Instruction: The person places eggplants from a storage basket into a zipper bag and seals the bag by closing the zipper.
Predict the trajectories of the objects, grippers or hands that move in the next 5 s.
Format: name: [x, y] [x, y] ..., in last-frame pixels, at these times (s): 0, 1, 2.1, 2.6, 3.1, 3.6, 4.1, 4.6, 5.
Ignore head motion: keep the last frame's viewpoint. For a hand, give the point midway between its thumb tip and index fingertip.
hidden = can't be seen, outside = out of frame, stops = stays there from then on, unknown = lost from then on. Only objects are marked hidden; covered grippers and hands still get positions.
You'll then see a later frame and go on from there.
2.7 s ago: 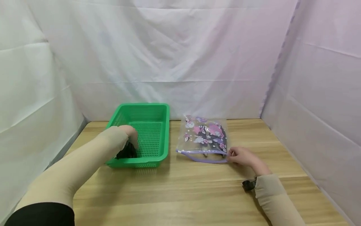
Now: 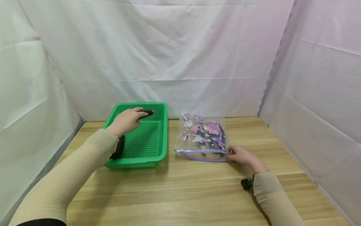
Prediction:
dark purple eggplant: [143, 114] [152, 111] [190, 157] [190, 155] [193, 154] [196, 165] [199, 146] [197, 139] [194, 139]
left hand: [142, 117] [151, 115] [190, 164] [195, 161] [198, 159] [201, 174] [201, 163] [198, 150] [197, 162]

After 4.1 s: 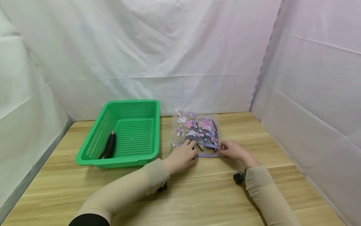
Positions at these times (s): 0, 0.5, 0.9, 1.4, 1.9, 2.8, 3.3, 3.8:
dark purple eggplant: [192, 142] [190, 135] [187, 135] [187, 135] [187, 135] [187, 135] [187, 135] hidden
dark purple eggplant: [109, 146] [109, 146] [109, 146] [109, 148] [129, 143] [141, 128] [132, 111] [185, 140]
left hand: [196, 158] [192, 146] [191, 157] [115, 143] [133, 140] [142, 133] [133, 114] [186, 147]

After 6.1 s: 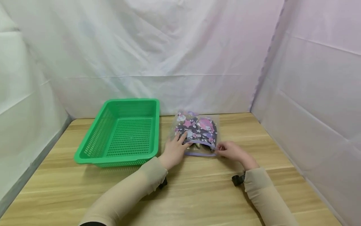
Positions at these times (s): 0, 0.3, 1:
left hand: [188, 146] [190, 149] [184, 158]

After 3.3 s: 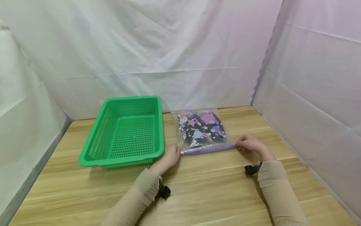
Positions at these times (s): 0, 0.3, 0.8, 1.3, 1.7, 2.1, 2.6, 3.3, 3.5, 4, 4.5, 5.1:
right hand: [237, 147] [238, 147] [240, 142] [203, 137] [186, 150] [186, 147] [187, 148] [188, 148] [187, 147] [185, 147] [186, 147] [189, 147]

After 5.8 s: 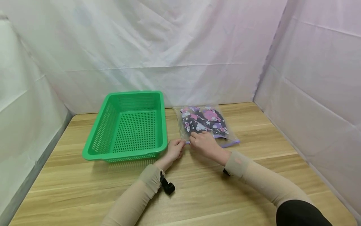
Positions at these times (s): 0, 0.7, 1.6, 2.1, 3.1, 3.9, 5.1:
right hand: [194, 143] [195, 143] [197, 143] [198, 143] [199, 142] [199, 141] [202, 141]

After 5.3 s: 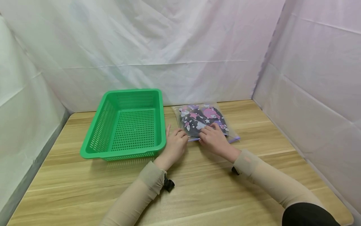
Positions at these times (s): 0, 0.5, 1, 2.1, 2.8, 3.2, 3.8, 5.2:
right hand: [202, 139] [205, 138] [209, 139] [213, 138] [212, 135] [217, 138] [221, 138] [222, 139]

